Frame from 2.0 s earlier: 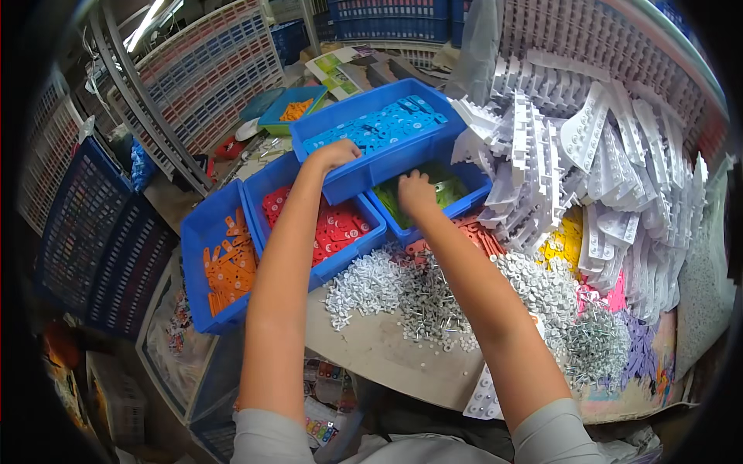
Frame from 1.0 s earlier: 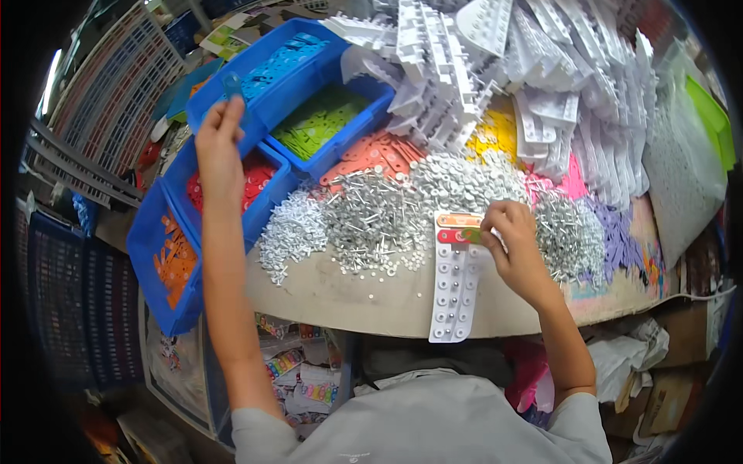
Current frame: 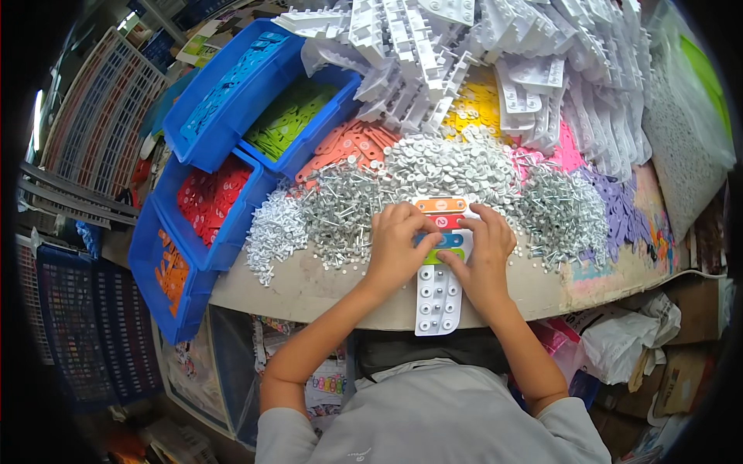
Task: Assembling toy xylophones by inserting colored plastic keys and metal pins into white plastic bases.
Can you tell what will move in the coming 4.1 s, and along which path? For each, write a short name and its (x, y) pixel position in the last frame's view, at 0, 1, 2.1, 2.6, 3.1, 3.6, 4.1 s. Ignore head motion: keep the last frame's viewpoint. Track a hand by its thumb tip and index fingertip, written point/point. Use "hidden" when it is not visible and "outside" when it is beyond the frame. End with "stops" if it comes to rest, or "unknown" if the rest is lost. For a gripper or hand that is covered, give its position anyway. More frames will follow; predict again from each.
salmon xylophone key: hidden hidden (415, 261) (442, 273) stops
yellow xylophone key: hidden hidden (482, 161) (475, 289) (439, 291) stops
left hand: (438, 237)/(432, 234) (360, 149)/(363, 141) (404, 257)/(407, 253) (436, 270)/(435, 264) (428, 273)/(418, 254) (423, 290)/(406, 265) (408, 289)/(398, 272)
right hand: (443, 257)/(464, 223) (486, 205)/(485, 192) (502, 156)/(498, 154) (492, 285)/(495, 285) (456, 289)/(464, 289) (453, 290)/(473, 284) (565, 158)/(576, 164)

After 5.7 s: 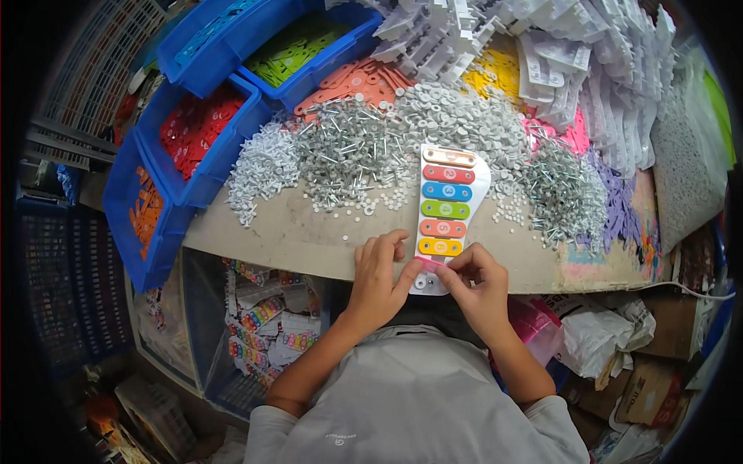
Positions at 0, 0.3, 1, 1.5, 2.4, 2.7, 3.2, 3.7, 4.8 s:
left hand: (419, 263)/(406, 235) (425, 264)/(411, 231) (419, 297)/(407, 247) (420, 290)/(409, 245) (427, 278)/(422, 243) (311, 214)/(309, 210) (273, 189)/(268, 188) (269, 193)/(265, 189) (434, 147)/(435, 150)
right hand: (440, 270)/(453, 273) (450, 264)/(464, 265) (607, 246)/(610, 247) (604, 241)/(604, 241) (457, 278)/(473, 277) (505, 256)/(498, 272) (538, 254)/(538, 252) (573, 246)/(576, 247) (476, 153)/(474, 158)

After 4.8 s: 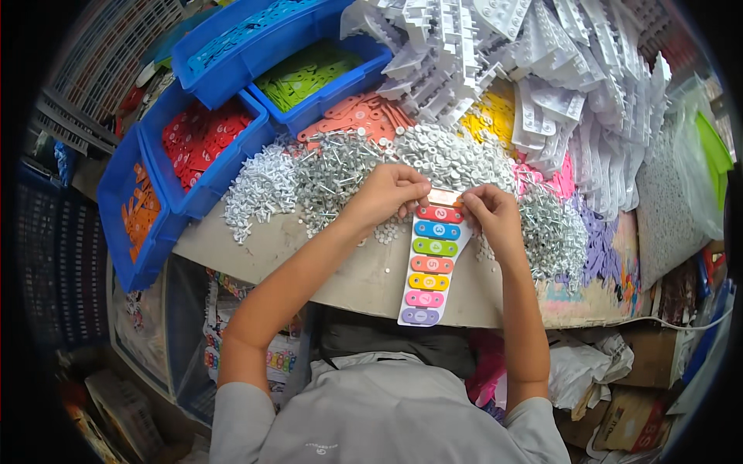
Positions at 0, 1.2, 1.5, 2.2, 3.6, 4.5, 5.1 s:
left hand: (428, 186)/(429, 189) (430, 196)/(415, 198) (388, 203)/(378, 200) (284, 216)/(281, 212) (425, 203)/(422, 206) (428, 207)/(407, 204) (323, 264)/(326, 263)
right hand: (467, 194)/(464, 199) (458, 199)/(474, 206) (521, 228)/(525, 234) (552, 279)/(555, 282) (461, 215)/(479, 212) (448, 214)/(467, 199) (569, 297)/(575, 292)

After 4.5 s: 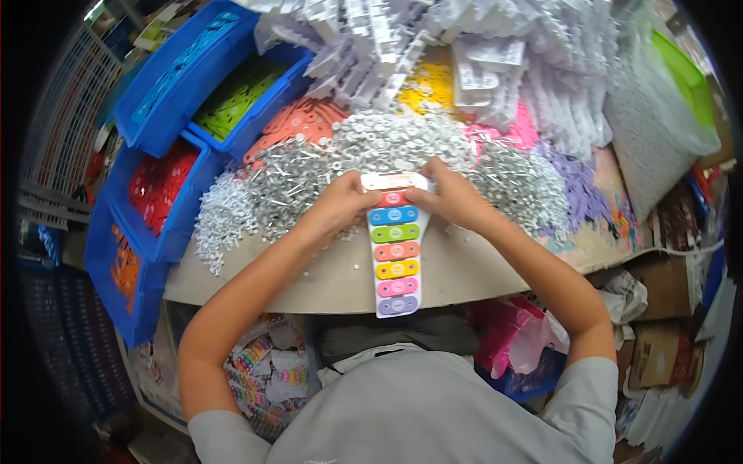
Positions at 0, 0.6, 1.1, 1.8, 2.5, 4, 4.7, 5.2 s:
small white pin: hidden hidden hidden (295, 239) (377, 214) hidden (375, 216) (375, 216)
left hand: (384, 193)/(363, 196) (296, 274)/(299, 273) (242, 237)/(236, 236) (292, 234)/(293, 231) (379, 211)/(376, 206) (252, 233)/(250, 230) (254, 228)/(251, 224) (271, 244)/(269, 236)
right hand: (406, 195)/(425, 174) (561, 247)/(566, 240) (548, 239)/(548, 239) (421, 208)/(416, 211) (417, 206)/(420, 207) (491, 253)/(492, 258) (556, 238)/(560, 241) (484, 242)/(485, 236)

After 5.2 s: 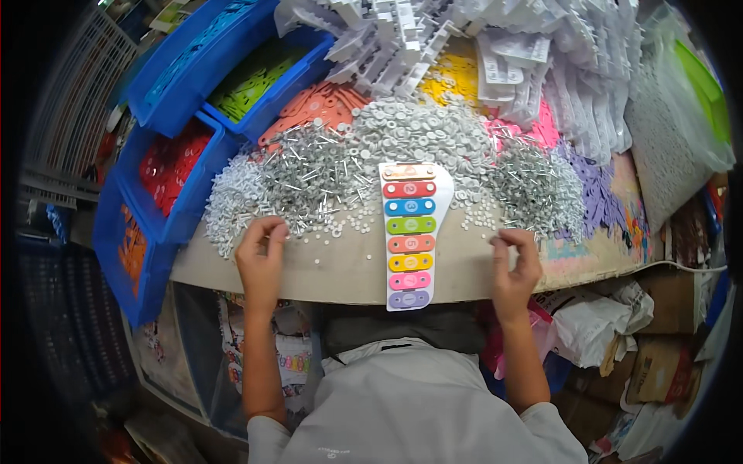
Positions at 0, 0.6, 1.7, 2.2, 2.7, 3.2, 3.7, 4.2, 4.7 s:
small white pin: (282, 225) (358, 246) (394, 225) stops
small white pin: (495, 238) (425, 220) (429, 224) stops
small white pin: hidden hidden hidden hidden hidden (255, 211) (386, 241) (395, 242) (397, 244)
small white pin: hidden hidden hidden hidden hidden hidden (476, 236) (427, 238) (427, 243)
left hand: (282, 230)/(281, 221) (358, 254)/(361, 244) (409, 222)/(405, 216) (396, 227)/(386, 211) (278, 211)/(272, 214) (264, 214)/(259, 212) (383, 239)/(388, 236) (400, 241)/(396, 233) (417, 242)/(406, 215)
right hand: (500, 241)/(502, 235) (436, 227)/(439, 224) (433, 219)/(433, 227) (457, 222)/(457, 225) (576, 237)/(581, 231) (580, 237)/(582, 243) (489, 238)/(486, 235) (439, 242)/(441, 240) (433, 239)/(436, 253)

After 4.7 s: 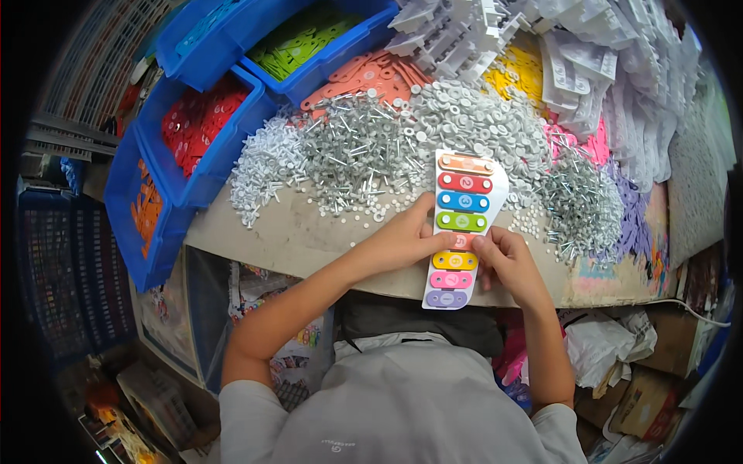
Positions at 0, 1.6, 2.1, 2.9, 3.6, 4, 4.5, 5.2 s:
small white pin: hidden (319, 199) (441, 259) stops
left hand: (463, 238)/(451, 207) (308, 200)/(304, 198) (433, 258)/(436, 256) (447, 258)/(433, 226) (456, 257)/(441, 222) (342, 188)/(338, 186) (304, 173)/(299, 171) (348, 244)/(348, 232)
right hand: (477, 237)/(475, 250) (596, 264)/(596, 268) (481, 265)/(484, 270) (473, 257)/(477, 258) (473, 252)/(466, 246) (584, 250)/(584, 247) (602, 256)/(604, 257) (565, 263)/(562, 260)

